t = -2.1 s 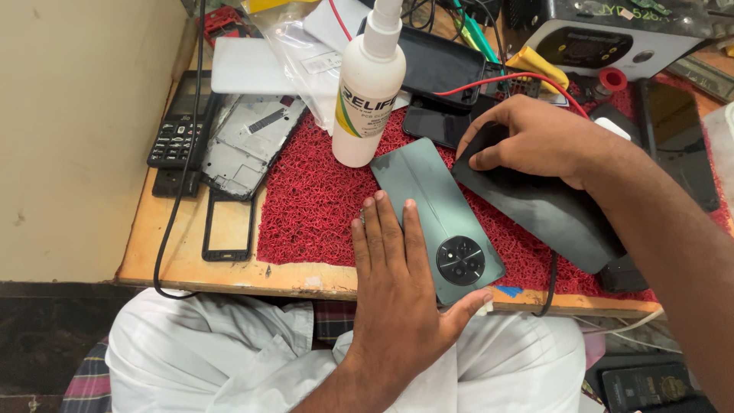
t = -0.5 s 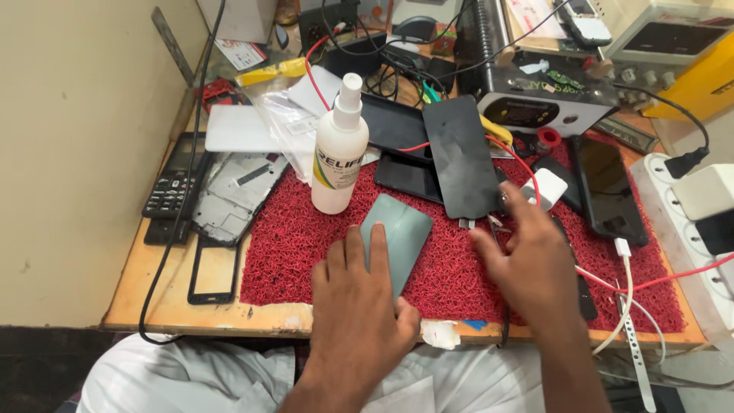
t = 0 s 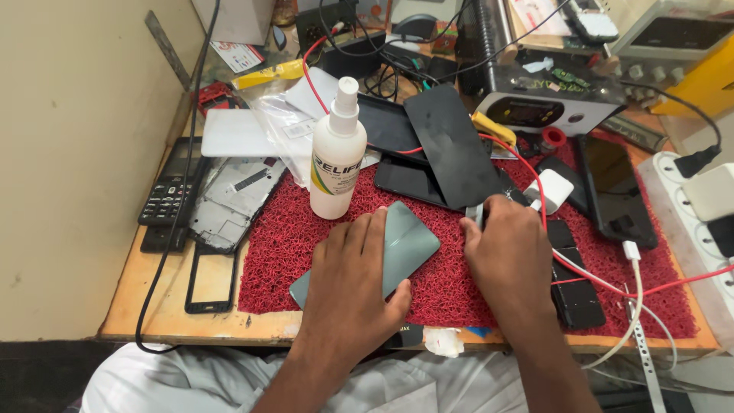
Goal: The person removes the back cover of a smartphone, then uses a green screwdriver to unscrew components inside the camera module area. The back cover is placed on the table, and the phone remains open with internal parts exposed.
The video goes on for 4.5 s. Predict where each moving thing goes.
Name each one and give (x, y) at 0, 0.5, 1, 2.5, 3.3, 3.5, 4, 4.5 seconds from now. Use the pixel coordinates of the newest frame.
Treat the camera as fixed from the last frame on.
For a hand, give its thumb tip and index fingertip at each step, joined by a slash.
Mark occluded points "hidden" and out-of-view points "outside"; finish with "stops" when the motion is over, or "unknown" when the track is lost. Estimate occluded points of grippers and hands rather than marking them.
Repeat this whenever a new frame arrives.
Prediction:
smartphone body: (367, 259) (366, 264) (365, 271) (366, 270) (371, 257) (372, 253) (405, 262) (403, 270)
green phone back cover: (367, 259) (366, 264) (365, 271) (366, 270) (371, 257) (372, 253) (405, 262) (403, 270)
black ESD anti-static sheet: (452, 146) (452, 146) (452, 146) (452, 146) (452, 146) (434, 125) (470, 368) (444, 393)
small metal blade: (475, 215) (459, 238) (442, 224) (442, 225) hidden hidden hidden hidden
left hand: (406, 283)/(378, 207) (412, 288)/(374, 212) (412, 293)/(374, 220) (412, 292)/(372, 218) (417, 273)/(367, 196) (420, 263)/(374, 188) (437, 254)/(396, 204) (370, 316)/(438, 243)
right hand: (465, 220)/(487, 215) (467, 252)/(466, 235) (441, 231)/(433, 228) (440, 230)/(434, 233) (438, 173)/(476, 132) (438, 172)/(469, 116) (474, 391)/(491, 300) outside/(449, 327)

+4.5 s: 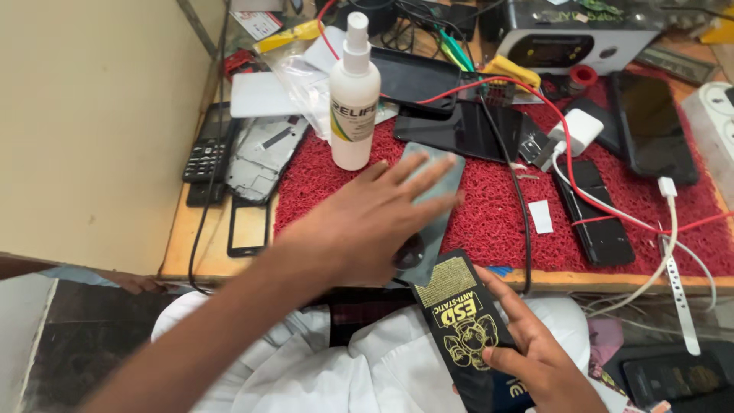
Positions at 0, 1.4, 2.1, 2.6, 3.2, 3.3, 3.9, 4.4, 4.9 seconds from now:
smartphone body: (423, 213) (419, 232) (420, 230) (420, 230) (418, 226) (420, 226) (422, 235) (424, 261) (424, 261)
green phone back cover: (423, 213) (420, 232) (422, 231) (421, 231) (419, 227) (421, 227) (423, 236) (439, 230) (430, 163)
black ESD anti-static sheet: (468, 333) (546, 322) (530, 332) (513, 353) (500, 363) (501, 361) (479, 353) (518, 351) (563, 320)
left hand: (393, 258)/(457, 185) (440, 314)/(471, 228) (449, 314)/(470, 223) (455, 316)/(470, 223) (454, 300)/(469, 203) (434, 285)/(464, 199) (443, 293)/(458, 207) (450, 265)/(458, 209) (428, 176)/(437, 159)
right hand: (487, 359)/(473, 274) (488, 270)/(494, 268) (490, 285)/(505, 279) (484, 300)/(492, 292) (487, 298)/(487, 294) (489, 295)/(488, 292) (478, 287)/(494, 285) (522, 273)/(522, 252) (578, 256)/(589, 224)

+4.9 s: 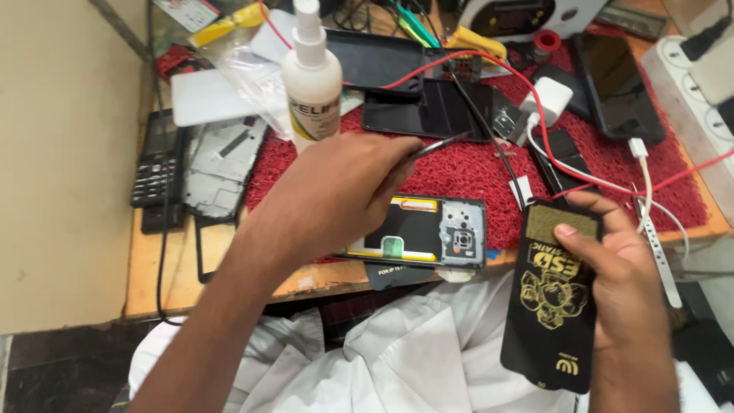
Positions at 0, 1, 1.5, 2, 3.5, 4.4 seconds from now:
smartphone body: (413, 231) (395, 224) (394, 284) (408, 229) (439, 245) (421, 238)
green phone back cover: (407, 155) (218, 173) (219, 192) stops
black ESD anti-static sheet: (553, 294) (516, 116) stops
left hand: (408, 171)/(415, 150) (239, 175)/(205, 146) (390, 281)/(407, 242) (398, 253)/(408, 218) (389, 239)/(428, 240) (422, 223)/(437, 179)
right hand: (562, 229)/(568, 196) (433, 267)/(415, 176) (465, 280)/(374, 220) (445, 229)/(434, 202) (474, 229)/(458, 184) (425, 251)/(465, 150)

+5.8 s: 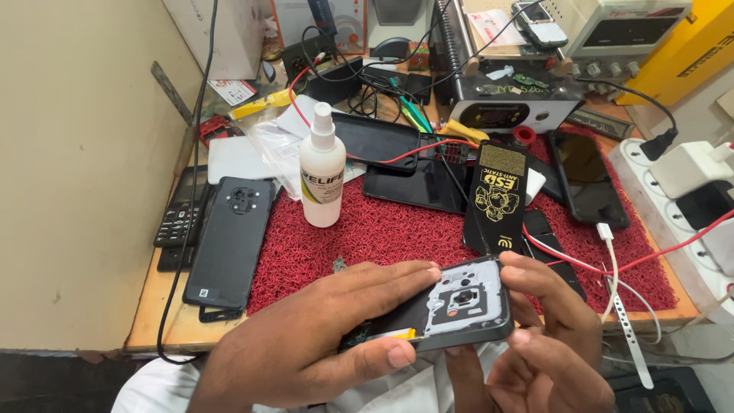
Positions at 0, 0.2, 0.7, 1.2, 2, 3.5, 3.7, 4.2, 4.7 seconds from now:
smartphone body: (419, 310) (418, 313) (416, 315) (416, 313) (408, 301) (377, 274) (374, 278) (388, 295) (394, 312)
left hand: (407, 354)/(430, 273) (407, 359)/(423, 274) (407, 347)/(414, 278) (407, 344)/(415, 289) (396, 324)/(416, 276) (327, 246)/(403, 227) (322, 248)/(399, 220) (349, 264)/(417, 242) (365, 275)/(407, 277)
right hand: (445, 331)/(517, 313) (449, 334)/(519, 318) (446, 325)/(527, 320) (432, 329)/(525, 320) (435, 317)/(504, 277) (480, 353)/(466, 328) (491, 348)/outside (406, 378)/outside outside/(413, 362)

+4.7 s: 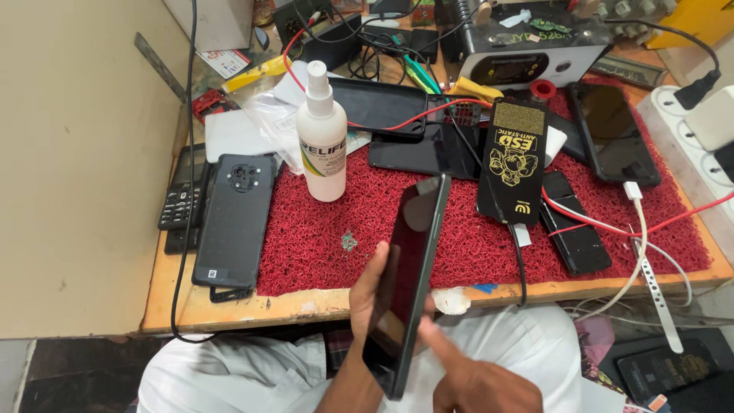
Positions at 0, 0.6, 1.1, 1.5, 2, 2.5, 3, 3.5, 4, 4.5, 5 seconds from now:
smartphone body: (407, 283) (418, 287) (366, 253) (389, 234) (418, 231) (414, 232) (415, 231) (418, 234) (415, 232) stops
green screwdriver: (415, 79) (415, 79) (415, 79) (415, 79) (415, 79) (415, 79) (406, 55) (402, 55) (397, 55) (403, 37) (471, 155)
left hand: (376, 247)/(420, 247) (399, 251)/(447, 258) (331, 226)/(364, 230) (398, 239)/(394, 230) (419, 262)/(411, 204) (441, 264)/(399, 199) (436, 269)/(390, 190) (437, 270)/(392, 194) stops
right hand: (432, 387)/(429, 332) (381, 403)/(429, 298) (486, 202)/(511, 165) (642, 193)/(637, 180) (582, 228)/(583, 212) (436, 74)/(430, 71) (415, 86)/(434, 72) (437, 96)/(439, 86) (415, 69)/(427, 63) (399, 57)/(417, 35) (473, 157)/(478, 133)

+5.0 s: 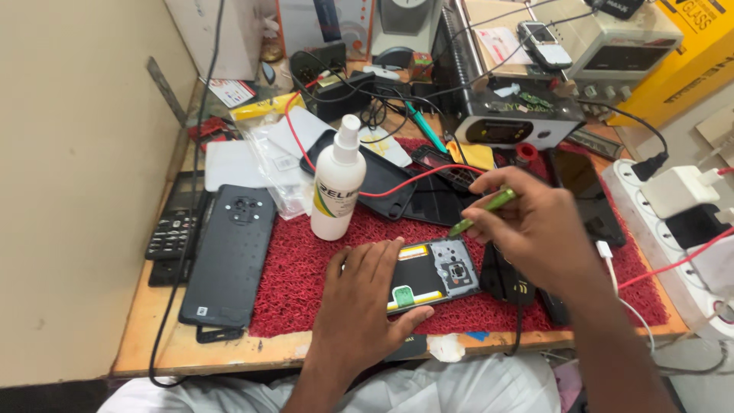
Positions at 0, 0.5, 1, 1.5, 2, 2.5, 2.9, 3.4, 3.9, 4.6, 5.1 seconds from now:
green screwdriver: (482, 212) (467, 217) (467, 216) (458, 218) (443, 224) (450, 230) (444, 225) (455, 222) (461, 213) (495, 213) (486, 218)
right hand: (473, 210)/(478, 188) (455, 219)/(467, 205) (457, 217)/(471, 202) (441, 217)/(461, 210) (436, 211)/(479, 215) (450, 217)/(499, 232) (447, 216)/(456, 204) (458, 215)/(468, 203) (452, 223)/(450, 200) (490, 214)/(490, 197) (479, 217)/(481, 197)

